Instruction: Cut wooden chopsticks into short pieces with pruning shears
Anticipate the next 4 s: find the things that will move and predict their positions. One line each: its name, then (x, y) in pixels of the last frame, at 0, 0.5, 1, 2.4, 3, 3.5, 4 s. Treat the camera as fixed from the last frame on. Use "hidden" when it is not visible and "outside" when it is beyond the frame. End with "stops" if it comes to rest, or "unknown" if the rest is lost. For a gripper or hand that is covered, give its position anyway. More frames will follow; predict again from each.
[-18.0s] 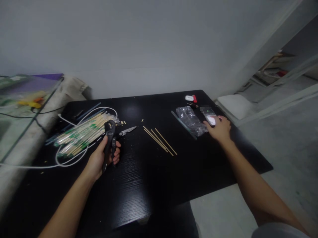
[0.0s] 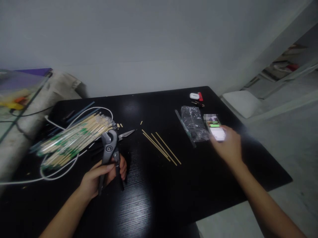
smartphone with yellow back: hidden hidden hidden (213, 123) (215, 116) stops

